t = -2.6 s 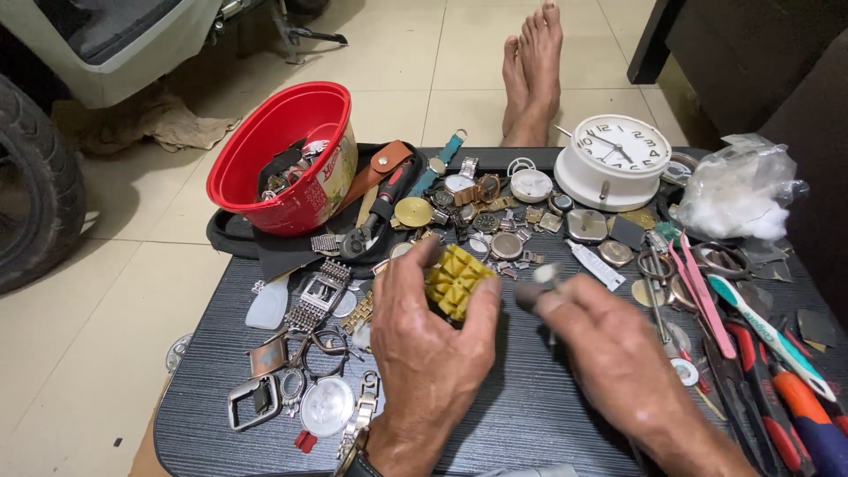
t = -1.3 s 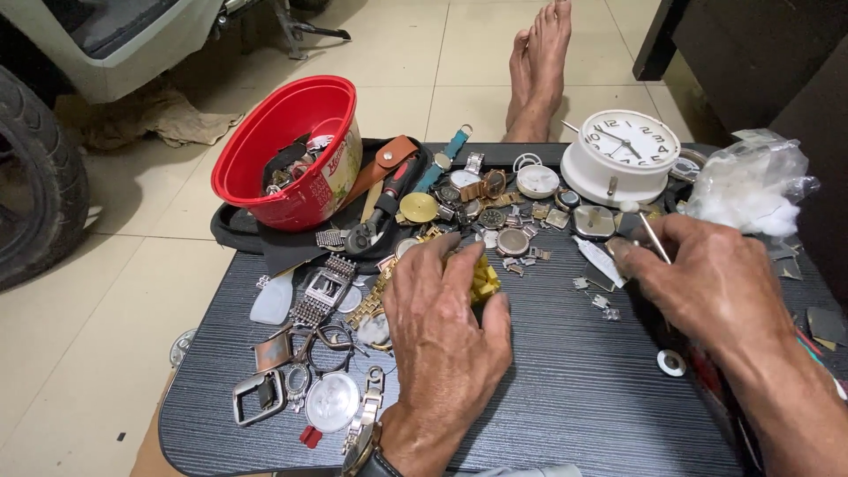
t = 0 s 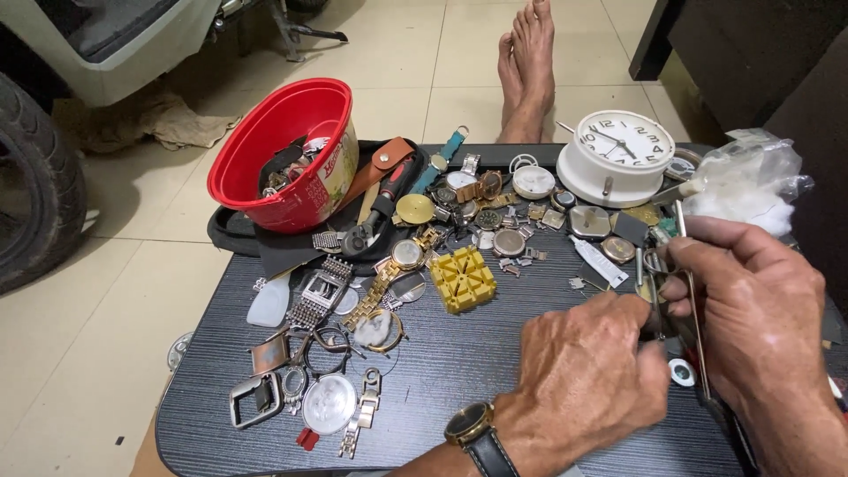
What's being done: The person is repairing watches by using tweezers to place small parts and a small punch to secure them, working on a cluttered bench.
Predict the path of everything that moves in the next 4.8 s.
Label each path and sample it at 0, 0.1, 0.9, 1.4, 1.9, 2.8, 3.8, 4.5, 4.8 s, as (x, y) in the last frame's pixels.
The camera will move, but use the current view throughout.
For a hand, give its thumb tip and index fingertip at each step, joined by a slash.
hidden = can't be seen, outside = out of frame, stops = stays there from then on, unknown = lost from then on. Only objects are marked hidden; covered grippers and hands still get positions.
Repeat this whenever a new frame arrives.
small metal hammer with thin handle: (693, 298) (697, 297) (625, 212) stops
small round white watch movement: (681, 372) (664, 359) (552, 270) (548, 265) (559, 269) (564, 282) stops
pink tweezers: (689, 253) (689, 253) (689, 253) (689, 253) (689, 253) (662, 241) (697, 284) (670, 250) (668, 248)
left hand: (645, 347)/(633, 342) (683, 361)/(651, 338) (568, 281)/(566, 262) (552, 277)/(557, 246) (561, 281)/(568, 251) (566, 289)/(572, 271) stops
right hand: (684, 247)/(685, 227) (692, 245)/(689, 226) (665, 230)/(637, 210) (645, 302)/(670, 330) (675, 303)/(696, 324) (685, 263)/(700, 262) (710, 236)/(710, 223) (674, 269)/(701, 262) (696, 260)/(712, 267)

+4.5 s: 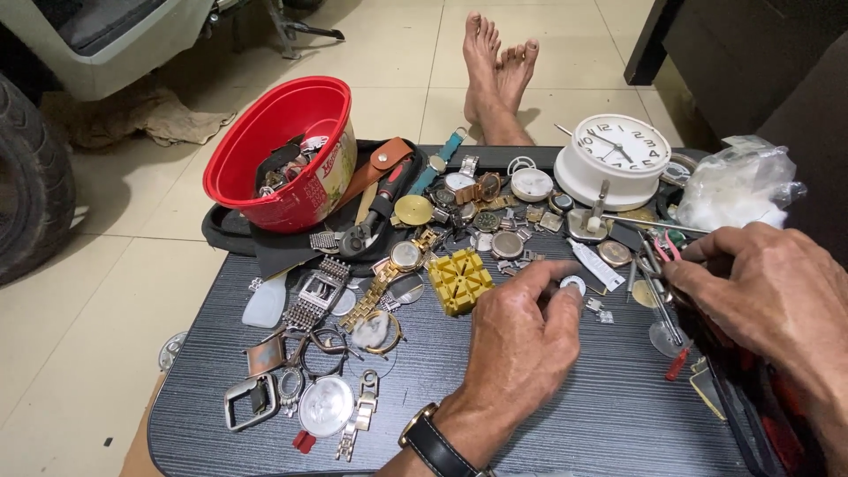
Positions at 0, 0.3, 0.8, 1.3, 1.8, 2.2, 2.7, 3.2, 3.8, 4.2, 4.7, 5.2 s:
pink tweezers: (670, 254) (668, 253) (663, 249) hidden hidden hidden hidden (667, 283) (673, 260) stops
right hand: (674, 274)/(700, 268) (696, 265)/(711, 272) (674, 270)/(709, 264) (687, 269)/(708, 271) (700, 257)/(718, 251) (652, 242)/(667, 243) (639, 245)/(664, 253) (685, 200)/(696, 199) (605, 314)/(606, 307) (598, 307)/(600, 301) (601, 309)/(602, 305) (602, 311)/(601, 308)

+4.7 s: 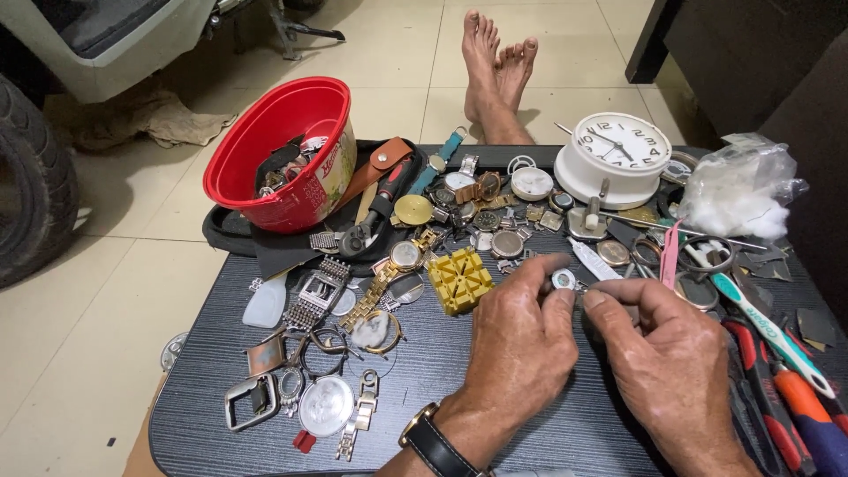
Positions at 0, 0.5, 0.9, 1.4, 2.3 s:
right hand: (598, 306)/(599, 302) (599, 308)/(599, 304) (604, 307)/(603, 304) (622, 312)/(630, 304) (582, 300)/(583, 293)

